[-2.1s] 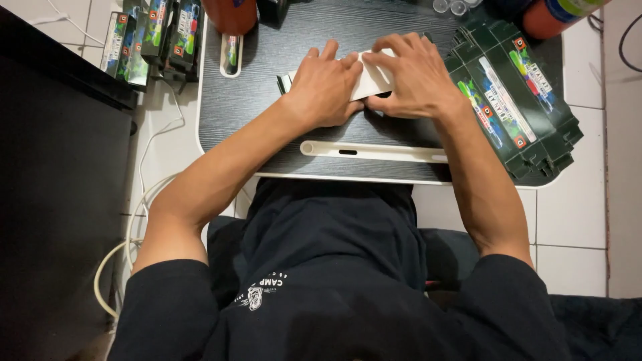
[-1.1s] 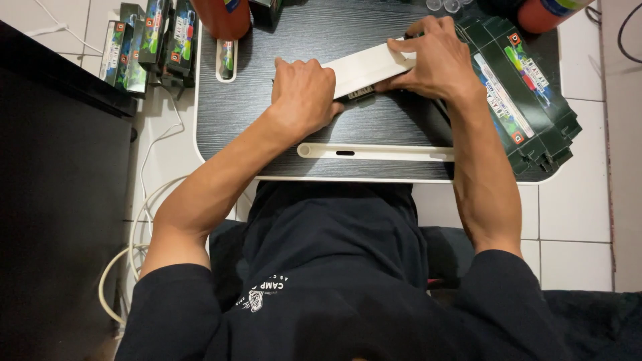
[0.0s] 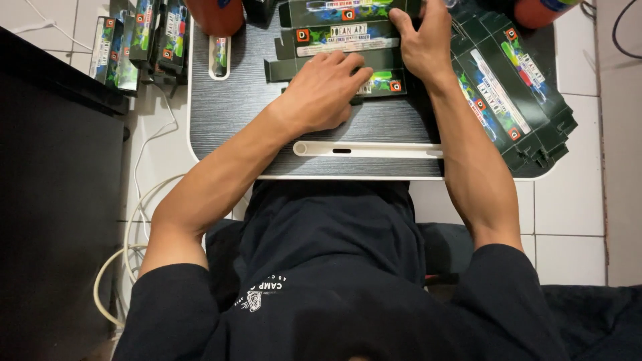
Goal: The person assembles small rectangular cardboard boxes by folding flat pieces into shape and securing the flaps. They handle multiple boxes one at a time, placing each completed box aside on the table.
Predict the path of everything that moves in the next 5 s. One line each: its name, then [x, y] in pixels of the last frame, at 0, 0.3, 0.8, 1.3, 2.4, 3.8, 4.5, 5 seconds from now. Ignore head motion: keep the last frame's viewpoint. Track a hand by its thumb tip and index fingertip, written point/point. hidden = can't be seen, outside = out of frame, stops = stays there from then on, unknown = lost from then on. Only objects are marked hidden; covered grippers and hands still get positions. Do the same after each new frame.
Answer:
dark green printed cardboard box: [341, 48] [348, 49] [337, 46] [338, 47] [340, 56] [363, 40] [364, 31] [365, 68]
left hand: [343, 100]/[366, 74] [325, 95]/[366, 59] [338, 82]/[334, 78] [333, 72]/[326, 68] [319, 103]/[292, 61] outside outside [334, 39]/outside
right hand: [395, 9]/[411, 12] outside [370, 21]/outside [376, 58]/[374, 53] [381, 77]/[393, 35] [408, 17]/outside outside [388, 34]/[392, 2]

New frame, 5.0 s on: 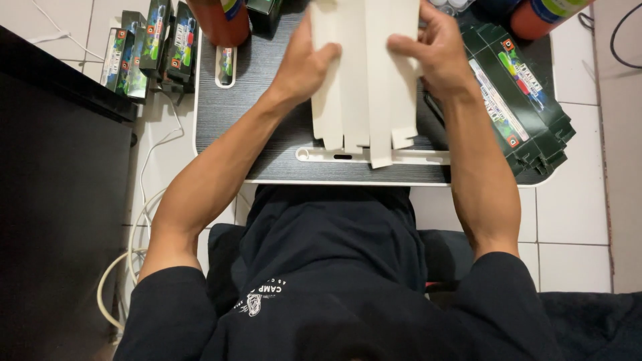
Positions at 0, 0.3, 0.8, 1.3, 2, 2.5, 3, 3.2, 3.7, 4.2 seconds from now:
dark green printed cardboard box: [365, 75] [361, 82] [370, 82] [362, 87] [370, 96] [347, 98] [351, 98] [355, 98] [378, 95] [368, 99]
left hand: [336, 48]/[341, 11] [344, 46]/[346, 2] [347, 35]/[354, 2] [321, 9]/[347, 3] [354, 49]/[353, 9] [360, 59]/[341, 7] [354, 52]/[348, 11] [349, 49]/[349, 13] [357, 40]/[343, 5] [349, 38]/[340, 29]
right hand: [386, 43]/[391, 14] [379, 58]/[384, 24] [383, 33]/[396, 8] [376, 30]/[379, 19] [376, 36]/[368, 17] [367, 28]/[367, 30] [367, 22]/[360, 18] [369, 16]/[367, 15] [357, 31]/[359, 11] [352, 39]/[360, 25]

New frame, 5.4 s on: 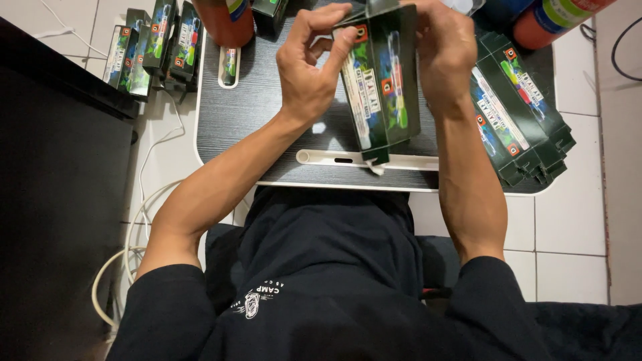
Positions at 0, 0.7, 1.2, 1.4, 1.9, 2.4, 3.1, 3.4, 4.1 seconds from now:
dark green printed cardboard box: [379, 85] [398, 89] [380, 31] [375, 26] [367, 23] [373, 23] [365, 26] stops
left hand: [350, 34]/[343, 22] [367, 67]/[354, 48] [375, 53]/[370, 48] [366, 49]/[369, 50] [357, 53]/[364, 53] [387, 93]/[371, 36] [369, 50]/[365, 37] [365, 43]/[367, 44] [373, 56]/[367, 31]
right hand: [432, 6]/[397, 19] [405, 44]/[407, 55] [403, 52]/[401, 58] [392, 33]/[398, 41] [363, 45]/[370, 46] [366, 45]/[379, 45] [377, 42]/[374, 51] [372, 41]/[373, 54] [373, 52]/[380, 17]

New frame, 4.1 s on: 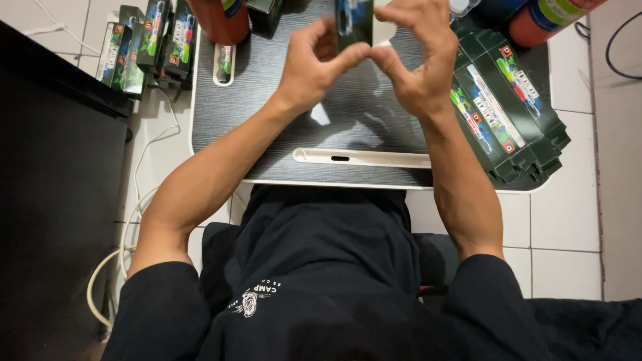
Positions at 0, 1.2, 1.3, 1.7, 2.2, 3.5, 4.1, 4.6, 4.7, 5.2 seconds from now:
dark green printed cardboard box: [361, 24] [374, 49] [374, 54] [366, 85] [365, 99] [353, 72] [355, 65] [378, 42] [379, 37] [377, 64]
left hand: [369, 52]/[363, 27] [376, 96]/[378, 14] [340, 74]/[363, 10] [364, 82]/[360, 78] [362, 87]/[350, 83] [367, 92]/[342, 76] [380, 98]/[357, 40] [385, 84]/[368, 36] [386, 72]/[375, 33] [377, 82]/[376, 64]
right hand: [369, 48]/[376, 13] [395, 61]/[395, 51] [401, 61]/[393, 43] [387, 88]/[371, 74] [377, 104]/[375, 101] [356, 82]/[354, 73] [356, 79]/[361, 76] [409, 19]/[418, 24] [402, 27]/[410, 27] [419, 11]/[420, 22]

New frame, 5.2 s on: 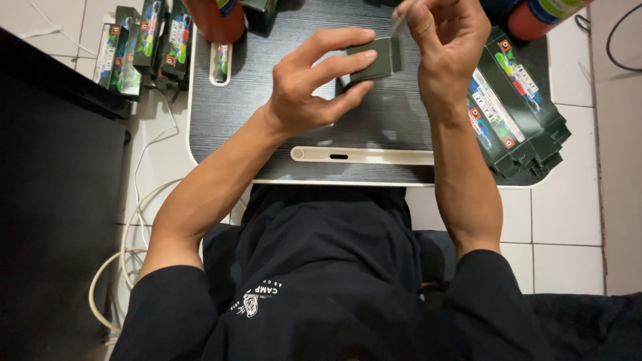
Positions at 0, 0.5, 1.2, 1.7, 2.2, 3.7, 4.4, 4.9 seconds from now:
dark green printed cardboard box: [371, 58] [366, 45] [374, 22] [373, 18] [347, 17] [350, 21] [354, 27] [353, 31]
left hand: [371, 76]/[370, 58] [367, 62]/[354, 43] [365, 61]/[357, 48] [358, 52]/[354, 39] [344, 35]/[325, 6] [293, 21]/outside [311, 9]/[303, 11] [304, 17]/[308, 2]
right hand: [413, 3]/[415, 15] [411, 7]/[425, 13] [372, 45]/[372, 52] [350, 48]/[356, 45] [425, 4]/[415, 13] [406, 32]/[418, 21] outside/[407, 28] [399, 31]/[405, 25]

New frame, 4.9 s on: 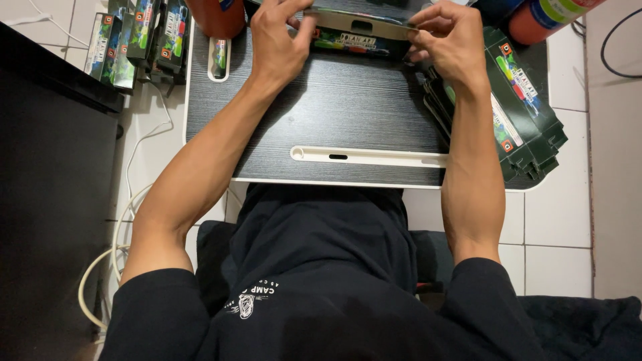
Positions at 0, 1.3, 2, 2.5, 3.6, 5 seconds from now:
dark green printed cardboard box: [358, 32] [356, 34] [356, 34] [358, 38] [140, 24] [158, 17]
left hand: [309, 16]/[314, 0] [325, 26]/[317, 11] [321, 30]/[316, 13] [333, 53]/[323, 17] [140, 18]/outside [362, 65]/[358, 63]
right hand: [405, 33]/[411, 27] [392, 37]/[398, 18] [397, 43]/[403, 19] [398, 39]/[400, 16] [388, 22]/[389, 18] [415, 61]/[435, 35]

